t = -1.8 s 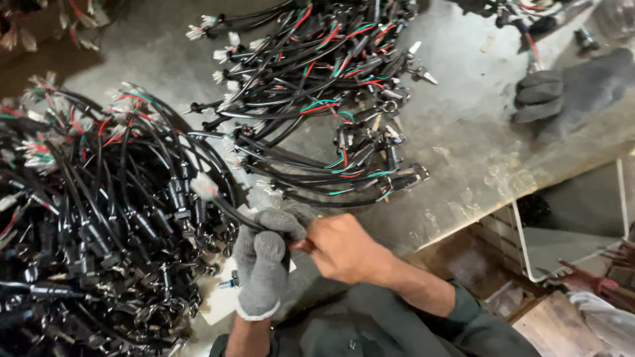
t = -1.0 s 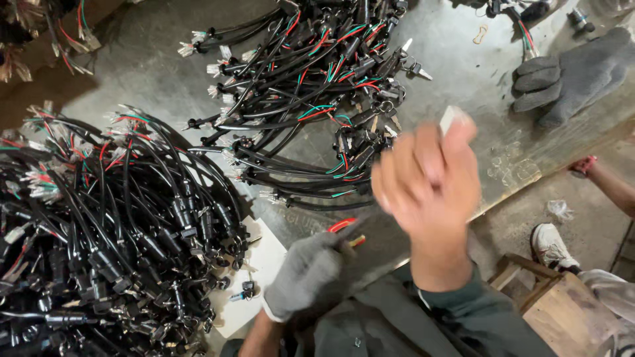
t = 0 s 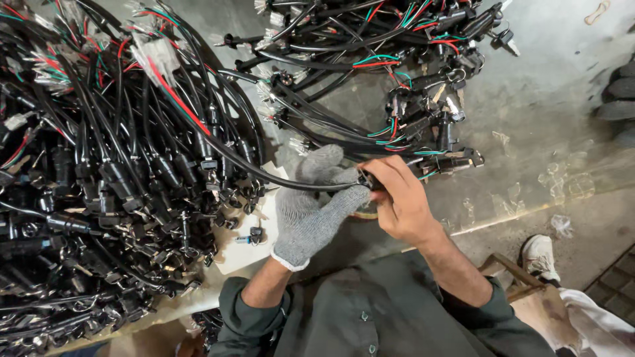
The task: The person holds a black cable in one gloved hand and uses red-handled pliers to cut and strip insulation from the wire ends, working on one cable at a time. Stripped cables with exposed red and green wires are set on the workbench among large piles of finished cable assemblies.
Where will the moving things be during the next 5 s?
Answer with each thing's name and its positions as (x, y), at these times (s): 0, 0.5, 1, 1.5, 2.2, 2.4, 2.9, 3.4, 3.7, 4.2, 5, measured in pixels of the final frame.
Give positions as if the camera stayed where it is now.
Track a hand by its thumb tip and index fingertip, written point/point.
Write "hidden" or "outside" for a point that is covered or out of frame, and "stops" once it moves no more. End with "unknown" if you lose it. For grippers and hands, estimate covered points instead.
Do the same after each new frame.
black cable with ignition switch and white connector: (273, 179) (284, 166) (342, 107) (325, 130) (320, 146) (324, 129) (342, 130) (338, 146) (361, 160) (351, 168) (366, 153)
red-handled pliers: (361, 211) (361, 211) (361, 211) (361, 211) (361, 211) (361, 211) (345, 201) (395, 175) (352, 195) (356, 194) (363, 208)
left hand: (358, 197)/(333, 158) (346, 196)/(325, 153) (351, 187)/(344, 162) (366, 206)/(365, 166) (357, 203)/(364, 197) (351, 185)/(357, 166) (318, 184)/(330, 173) (305, 189)/(327, 175) (312, 219)/(313, 198) (338, 228)/(320, 176) (335, 219)/(324, 184)
right hand: (383, 193)/(365, 165) (358, 202)/(356, 173) (362, 174)/(357, 158) (369, 194)/(358, 190) (353, 208)/(334, 193) (361, 180)/(359, 159) (337, 216)/(351, 185) (381, 188)/(371, 177) (363, 198)/(345, 175) (354, 203)/(354, 187) (364, 211)/(370, 199)

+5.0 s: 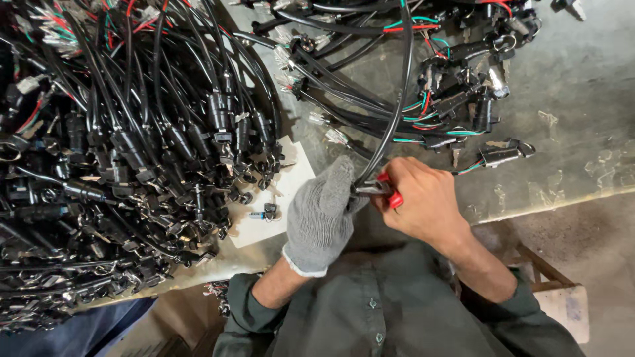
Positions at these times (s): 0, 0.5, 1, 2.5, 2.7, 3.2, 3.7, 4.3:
black cable with ignition switch and white connector: (392, 129) (382, 127) (407, 161) (428, 158) (391, 154) hidden hidden hidden
red-handled pliers: (384, 189) (379, 188) (389, 189) (364, 181) (364, 175) (371, 192) stops
black cable with ignition switch and exposed red-green wires: hidden hidden hidden hidden hidden (376, 107) (537, 14) (507, 45)
left hand: (352, 199)/(344, 162) (349, 192)/(340, 148) (372, 219)/(369, 162) (382, 217)/(373, 181) (355, 213)/(343, 182) (275, 169)/(248, 136) (387, 180)/(378, 133) (402, 115)/(390, 52)
right hand: (384, 191)/(392, 180) (368, 195)/(383, 185) (357, 181)/(372, 171) (365, 158)/(379, 164) (358, 166)/(379, 159) (371, 135)/(384, 115) (493, 45)/(487, 48) (501, 72)/(474, 74)

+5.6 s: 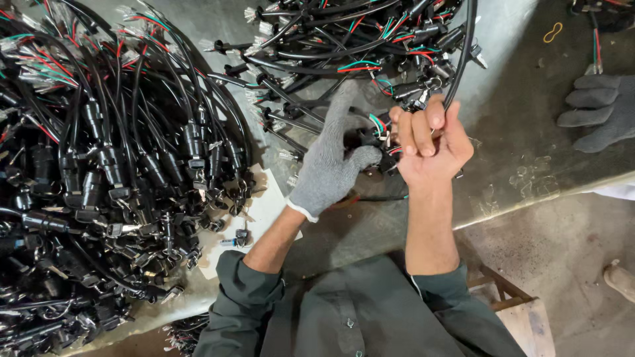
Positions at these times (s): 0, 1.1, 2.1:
black cable with ignition switch and exposed red-green wires: (449, 99) (359, 179) (418, 242)
left hand: (378, 154)/(345, 89) (345, 207)/(352, 199) (392, 266)/(397, 248)
right hand: (459, 103)/(437, 125) (373, 214)/(353, 221) (472, 230)/(433, 251)

